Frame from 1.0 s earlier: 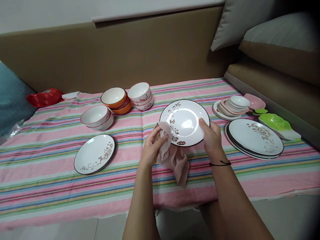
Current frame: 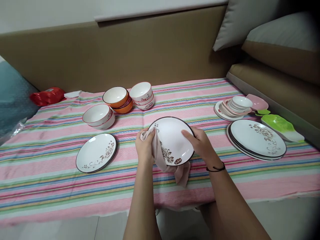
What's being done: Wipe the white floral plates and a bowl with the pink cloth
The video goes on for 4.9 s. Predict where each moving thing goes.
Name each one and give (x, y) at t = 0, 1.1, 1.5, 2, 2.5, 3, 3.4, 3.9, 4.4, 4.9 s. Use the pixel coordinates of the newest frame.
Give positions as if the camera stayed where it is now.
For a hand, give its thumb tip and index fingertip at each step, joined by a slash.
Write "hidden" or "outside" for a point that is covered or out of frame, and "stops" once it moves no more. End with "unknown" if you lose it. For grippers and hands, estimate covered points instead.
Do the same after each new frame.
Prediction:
white floral plate with dark rim: (171, 141) (171, 161) (172, 151) (180, 130) (180, 132) (179, 123) (171, 134) (176, 123) (178, 133) (170, 125)
pink cloth: (161, 156) (156, 153) (160, 140) (167, 149) (165, 147) (170, 143) (155, 141) (167, 140) (163, 142) (167, 141)
left hand: (156, 129)/(148, 129) (146, 131)/(147, 135) (159, 134)/(160, 138) (167, 141)/(165, 132) (161, 133)/(164, 133) (175, 134)/(170, 127) (157, 132)/(157, 129) (171, 132)/(167, 125) (170, 136)/(167, 130) (174, 134)/(169, 130)
right hand: (182, 131)/(191, 139) (173, 143)/(176, 150) (179, 135)/(181, 142) (192, 123)/(191, 131) (192, 124)/(187, 126) (193, 123)/(188, 126) (184, 124)/(184, 134) (193, 122)/(187, 122) (192, 122)/(189, 130) (189, 121)/(185, 134)

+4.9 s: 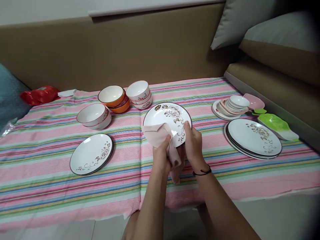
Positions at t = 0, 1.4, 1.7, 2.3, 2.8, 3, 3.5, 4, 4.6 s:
white floral plate with dark rim: (168, 125) (196, 138) (196, 138) (192, 134) (175, 144) (173, 155) (165, 134) (166, 165) (163, 140)
pink cloth: (165, 141) (187, 131) (192, 126) (192, 119) (185, 135) (183, 151) (178, 141) (179, 165) (175, 143)
left hand: (172, 134)/(167, 130) (171, 141)/(173, 136) (168, 140)/(170, 137) (173, 128)/(179, 134) (164, 129)/(164, 131) (167, 133)/(167, 138) (145, 128)/(152, 128) (164, 136)/(167, 146) (141, 129)/(148, 133)
right hand: (187, 121)/(182, 134) (195, 122)/(199, 122) (206, 125)/(209, 124) (204, 127)/(202, 126) (186, 136)/(189, 122) (185, 132)/(187, 139) (179, 133)/(184, 120) (175, 140)/(172, 141) (180, 127)/(179, 127)

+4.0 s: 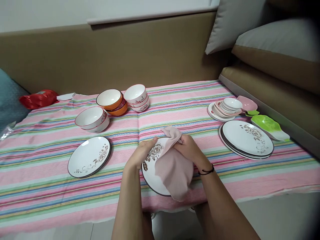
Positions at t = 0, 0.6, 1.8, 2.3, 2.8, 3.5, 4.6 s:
white floral plate with dark rim: (161, 167) (159, 142) (164, 169) (166, 174) stops
pink cloth: (174, 167) (171, 145) hidden hidden hidden (178, 167) (177, 170)
left hand: (160, 138)/(162, 148) (138, 132)/(145, 135) (149, 163)/(151, 165) (150, 170)/(153, 171) (150, 170)/(152, 170) (150, 170)/(153, 173) (150, 171)/(152, 175)
right hand: (170, 142)/(168, 143) (175, 129)/(174, 129) unknown

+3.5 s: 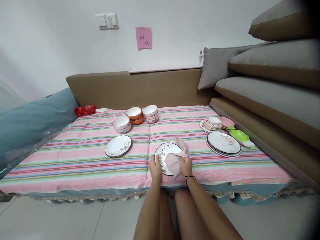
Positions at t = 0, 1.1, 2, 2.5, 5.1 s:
white floral plate with dark rim: (167, 159) (166, 159) (166, 159) (168, 172) (166, 141)
pink cloth: (176, 159) (175, 160) (175, 159) (177, 177) hidden
left hand: (157, 156)/(159, 159) (157, 157)/(158, 160) (157, 157)/(158, 160) (157, 167)/(159, 167) (149, 130)/(158, 130)
right hand: (181, 156)/(179, 157) (178, 155)/(178, 157) (178, 155)/(178, 160) (180, 165)/(180, 161) unknown

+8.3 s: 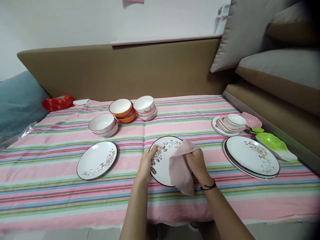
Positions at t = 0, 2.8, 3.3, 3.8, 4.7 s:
white floral plate with dark rim: (169, 161) (173, 164) (179, 161) (189, 155) (165, 147)
pink cloth: (182, 167) hidden hidden (192, 184) hidden
left hand: (158, 146)/(163, 147) (157, 145)/(159, 138) (159, 143)/(156, 138) (173, 150)/(164, 166) (150, 143)/(149, 158)

